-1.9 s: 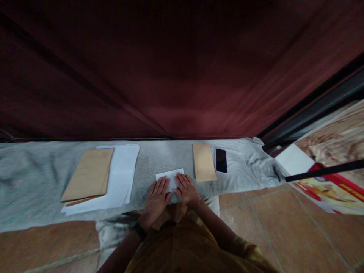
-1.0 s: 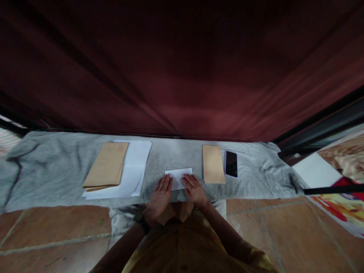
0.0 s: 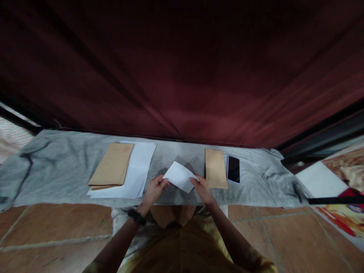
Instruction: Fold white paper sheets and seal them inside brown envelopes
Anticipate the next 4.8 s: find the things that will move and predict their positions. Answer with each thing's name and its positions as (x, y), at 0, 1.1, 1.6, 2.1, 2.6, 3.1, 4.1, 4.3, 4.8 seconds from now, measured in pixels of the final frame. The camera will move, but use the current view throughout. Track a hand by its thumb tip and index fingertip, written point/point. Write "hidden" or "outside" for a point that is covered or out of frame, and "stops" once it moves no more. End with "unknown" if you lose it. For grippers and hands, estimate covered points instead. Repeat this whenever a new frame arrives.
folded white paper: (181, 177) (180, 179) (181, 179) (183, 176) (192, 174) (192, 179) (193, 178) (193, 176) (188, 173)
brown envelope: (113, 164) (113, 164) (111, 165) (129, 166) (156, 167) (156, 167) (152, 179) stops
left hand: (169, 180)/(168, 183) (158, 183)/(158, 174) (108, 177)/(97, 179) (130, 179)/(127, 176) (170, 192)/(170, 182) (165, 183)/(173, 161) (172, 188)/(175, 169) stops
right hand: (191, 179)/(188, 180) (191, 178)/(189, 177) (191, 180)/(189, 177) (194, 179)/(192, 177) (201, 179)/(200, 177) (203, 183)/(202, 180) (206, 182)/(203, 183) (204, 179)/(202, 180) (199, 174)/(195, 171)

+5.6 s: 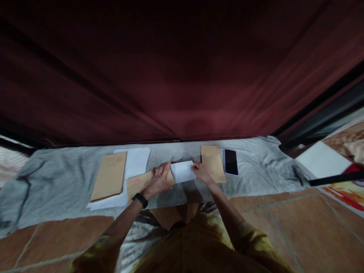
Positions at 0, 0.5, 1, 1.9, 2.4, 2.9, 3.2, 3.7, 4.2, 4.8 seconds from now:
folded white paper: (183, 171) (176, 173) (176, 173) (175, 170) (185, 171) hidden hidden hidden hidden hidden
brown envelope: (150, 183) (150, 183) (152, 182) (155, 180) (165, 169) (164, 171) (163, 171) (163, 170) (166, 167) (172, 167)
left hand: (171, 187)/(169, 162) (171, 186)/(170, 163) (173, 186)/(172, 163) (175, 185)/(174, 163) (162, 183)/(163, 182) (170, 184)/(169, 182) (171, 184)/(169, 183) (173, 187)/(171, 182) (174, 187)/(171, 184) (167, 184)/(165, 179)
right hand: (191, 167)/(191, 170) (181, 171)/(179, 173) (179, 175)/(176, 175) (176, 175)/(173, 177) (182, 174)/(179, 177) (179, 179)/(177, 184) (179, 180)/(178, 184) (180, 180)/(178, 182) (185, 179)/(185, 176) (185, 185)/(183, 184)

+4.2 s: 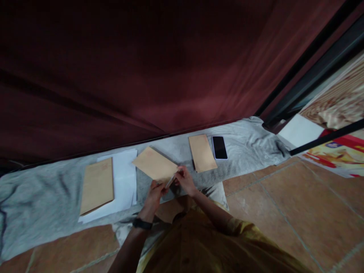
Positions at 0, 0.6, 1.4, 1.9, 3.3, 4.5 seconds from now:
left hand: (166, 183)/(163, 180) (159, 182)/(157, 177) (163, 183)/(164, 184) (168, 192)/(173, 182) (168, 194)/(170, 181) (163, 180)/(160, 174)
right hand: (176, 174)/(176, 170) (178, 179)/(176, 179) (177, 176)/(176, 177) (174, 179)/(172, 178) (175, 188)/(171, 179) (174, 187)/(172, 176)

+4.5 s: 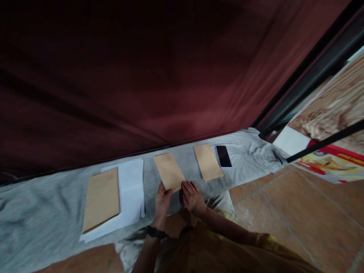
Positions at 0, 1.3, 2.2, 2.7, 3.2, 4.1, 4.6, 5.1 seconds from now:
left hand: (173, 189)/(168, 183) (179, 192)/(177, 195) (176, 192)/(175, 193) (187, 199)/(185, 188) (183, 203)/(180, 192) (184, 204)/(177, 193) (180, 191)/(176, 182) (167, 182)/(166, 182)
right hand: (183, 196)/(180, 185) (187, 179)/(191, 183) (188, 196)/(181, 189) (189, 197)/(183, 188) (194, 192)/(189, 183) (192, 191)/(188, 182) (188, 178)/(185, 178) (183, 184)/(182, 184)

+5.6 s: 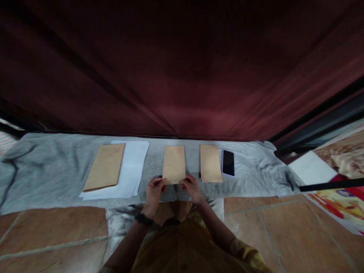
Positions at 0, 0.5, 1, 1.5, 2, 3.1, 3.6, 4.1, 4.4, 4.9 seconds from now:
brown envelope: (174, 164) (174, 163) (174, 164) (175, 164) (174, 165) (183, 156) (188, 159) (215, 162) stops
left hand: (167, 177)/(163, 180) (168, 181)/(164, 179) (168, 180)/(165, 178) (171, 181)/(164, 176) (166, 182)/(165, 179) (176, 176)/(176, 174) (188, 183)/(185, 178) (208, 177)/(204, 175) (208, 175)/(203, 174) (203, 180)/(202, 176)
right hand: (181, 178)/(181, 179) (172, 194)/(169, 184) (183, 191)/(181, 181) (184, 191)/(181, 181) (184, 191)/(181, 181) (195, 169)/(195, 171) (195, 176)/(196, 178) (220, 174)/(215, 183) (220, 175)/(216, 183) (225, 180)/(223, 181)

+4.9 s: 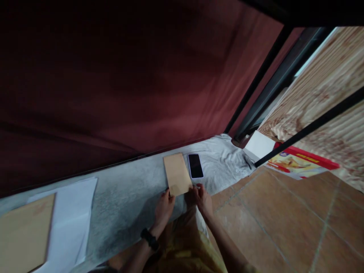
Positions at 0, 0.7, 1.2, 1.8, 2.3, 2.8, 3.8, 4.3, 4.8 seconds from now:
white paper sheet: (63, 227) (63, 227) (63, 227) (63, 227) (63, 227) (63, 227) (63, 227) (53, 233) (54, 224)
left hand: (173, 197)/(173, 192) (175, 198)/(174, 193) (174, 195)/(173, 193) (168, 181)/(170, 179) (169, 182)/(173, 177) (169, 182)/(171, 177) outside/(47, 264) outside/(61, 270) (54, 269)/(63, 251)
right hand: (195, 188)/(194, 188) (192, 188)/(191, 189) (193, 189)/(192, 187) (180, 165)/(182, 166) (180, 169)/(181, 171) unknown

